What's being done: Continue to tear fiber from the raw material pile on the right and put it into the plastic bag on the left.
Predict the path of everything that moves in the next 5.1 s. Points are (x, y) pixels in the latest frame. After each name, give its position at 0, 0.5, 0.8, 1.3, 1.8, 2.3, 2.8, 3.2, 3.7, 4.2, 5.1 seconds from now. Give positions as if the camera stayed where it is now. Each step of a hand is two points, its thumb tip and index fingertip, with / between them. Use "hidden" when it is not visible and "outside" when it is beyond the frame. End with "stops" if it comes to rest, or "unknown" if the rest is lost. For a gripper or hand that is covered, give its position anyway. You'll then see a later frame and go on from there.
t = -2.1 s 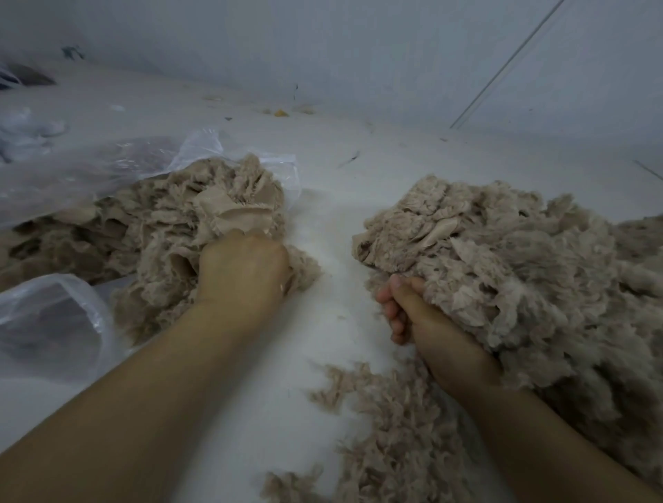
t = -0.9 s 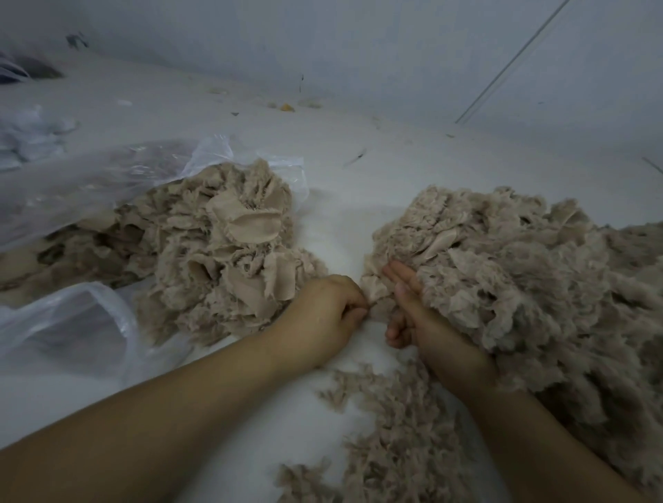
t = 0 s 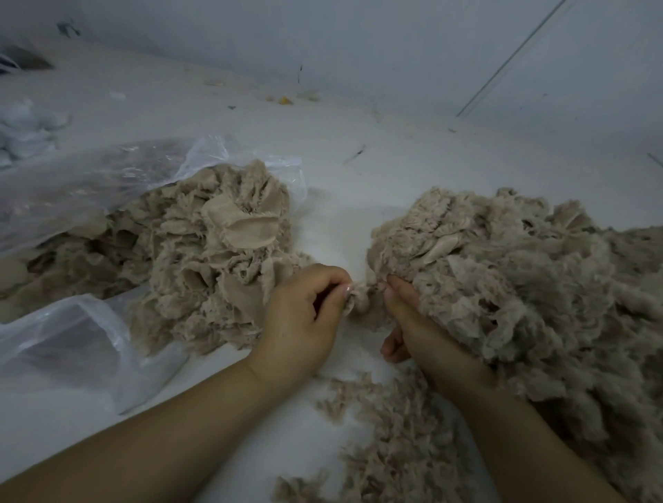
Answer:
beige fabric scrap: (365, 299) (370, 300) (374, 306) (368, 303) (343, 303) (363, 310) (365, 318) (321, 302) (271, 284) stops
left hand: (347, 281)/(350, 294) (354, 293)/(365, 286) (350, 318)/(376, 291) (356, 301)/(351, 291) (345, 300)/(334, 298) (359, 286)/(355, 320) (352, 293)/(359, 315) (279, 262)/(270, 269) (364, 294)/(337, 317) (362, 281)/(352, 304) (355, 276)/(365, 300)
right hand: (383, 286)/(381, 270) (385, 295)/(376, 307) (380, 291)/(369, 314) (382, 299)/(380, 306) (389, 286)/(393, 301) (369, 303)/(364, 312) (385, 290)/(372, 298) (362, 303)/(373, 310) (363, 315)/(372, 318) (371, 312)/(379, 314) (376, 298)/(376, 326)

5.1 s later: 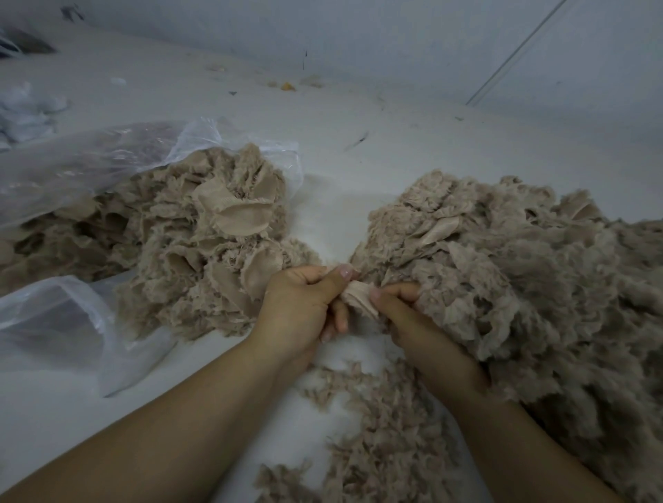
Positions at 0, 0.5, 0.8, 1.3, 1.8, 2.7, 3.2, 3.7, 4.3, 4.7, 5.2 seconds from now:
beige fabric scrap: (360, 298) (369, 297) (368, 300) (363, 295) (368, 304) (334, 276) hidden hidden hidden hidden hidden
beige fabric scrap: hidden hidden hidden hidden hidden hidden (361, 293) (368, 286) (374, 292) (372, 301) (369, 306)
left hand: (347, 264)/(357, 289) (379, 309)/(362, 323) (347, 313)/(331, 320) (382, 324)/(357, 301) (387, 358)/(362, 369) (314, 261)/(311, 278) (337, 283)/(319, 285) (360, 282)/(350, 299) (386, 296)/(369, 305) (361, 286)/(360, 308) (362, 275)/(346, 312)
right hand: (369, 287)/(368, 316) (384, 281)/(391, 321) (385, 274)/(388, 310) (371, 290)/(379, 315) (382, 292)/(386, 312) (374, 301)/(364, 314) (377, 292)/(365, 273) (373, 271)/(374, 298) (374, 289)/(375, 295) (395, 282)/(379, 273) (361, 296)/(364, 310)

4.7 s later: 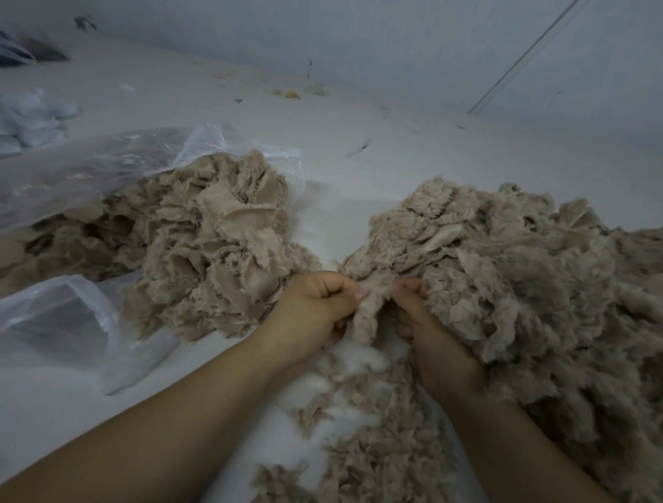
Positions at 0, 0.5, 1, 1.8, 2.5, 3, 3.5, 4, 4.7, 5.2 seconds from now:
beige fabric scrap: (371, 305) (368, 309) (372, 307) (375, 307) (367, 314) (364, 311) (289, 209) hidden hidden hidden
left hand: (361, 289)/(359, 311) (361, 279)/(345, 314) (361, 277)/(357, 315) (355, 364)/(359, 349) (368, 270)/(360, 296) (343, 272)/(348, 300) (292, 240)/(294, 246) (369, 278)/(360, 273) (374, 309)/(370, 321) (374, 312)/(370, 312)
right hand: (394, 286)/(378, 277) (360, 299)/(363, 312) (375, 284)/(360, 299) (396, 282)/(380, 275) (386, 282)/(364, 292) (383, 285)/(359, 292) (398, 277)/(370, 292) (388, 276)/(379, 295) (390, 279)/(382, 307) (382, 278)/(373, 294)

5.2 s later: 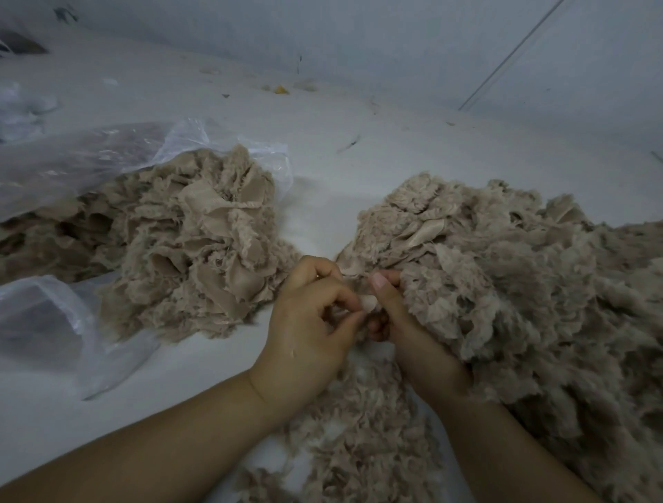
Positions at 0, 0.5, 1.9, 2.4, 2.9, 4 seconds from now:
beige fabric scrap: (362, 297) (358, 306) (356, 311) (362, 296) (375, 302) (360, 311)
left hand: (361, 310)/(356, 311) (370, 298)/(353, 288) (362, 362)/(336, 333) (374, 321)/(338, 312) (371, 404)/(359, 403) (353, 261)/(347, 280)
right hand: (369, 276)/(361, 292) (363, 289)/(359, 280) (380, 274)/(383, 314) (381, 283)/(375, 323) (387, 286)/(381, 328) (379, 285)/(380, 311)

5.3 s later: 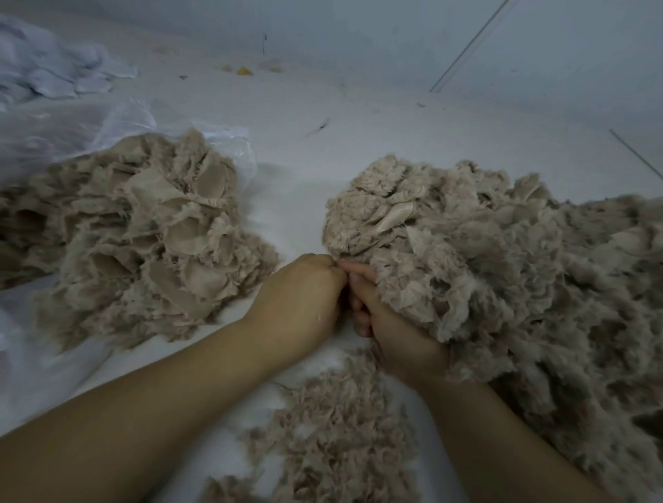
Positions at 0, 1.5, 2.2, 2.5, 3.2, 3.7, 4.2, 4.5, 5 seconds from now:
beige fabric scrap: hidden (345, 310) (323, 302) (340, 289) (331, 310) (253, 272) (179, 235) stops
beige fabric scrap: hidden hidden hidden hidden hidden hidden (329, 303) (339, 316) (337, 309)
left hand: (336, 295)/(344, 300) (344, 296)/(329, 319) (306, 280)/(311, 297) (360, 283)/(352, 287) (331, 299)/(327, 285) (237, 231)/(229, 247) (304, 281)/(302, 297) (346, 276)/(335, 263) (293, 310)/(308, 296)
right hand: (351, 272)/(334, 271) (339, 273)/(335, 303) (329, 284)/(335, 309) (334, 298)/(335, 312) (340, 280)/(337, 302) (343, 280)/(333, 301) (342, 282)/(314, 301) (331, 285)/(317, 302) (330, 292)/(338, 323)

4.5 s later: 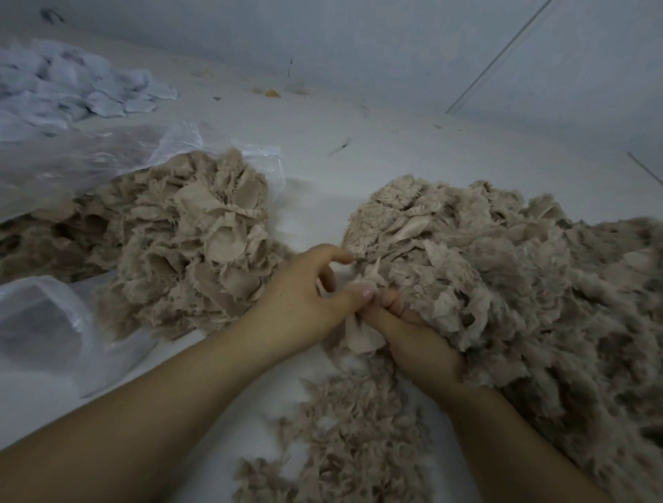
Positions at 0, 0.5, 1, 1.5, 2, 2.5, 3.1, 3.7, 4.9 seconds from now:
beige fabric scrap: hidden hidden hidden hidden (376, 277) (365, 291) (363, 277) (352, 284) (373, 312)
left hand: (370, 283)/(359, 271) (320, 312)/(333, 300) (248, 246)/(252, 243) (426, 282)/(407, 241) (335, 283)/(339, 286) (323, 307)/(309, 312) (349, 276)/(365, 259) (343, 265)/(360, 249) (310, 267)/(297, 285)
right hand: (356, 290)/(341, 306) (355, 297)/(360, 326) (433, 252)/(383, 287) (412, 273)/(420, 269) (377, 282)/(389, 314) (427, 256)/(401, 274) (416, 257)/(378, 242) (383, 274)/(372, 269) (375, 288)/(371, 294)

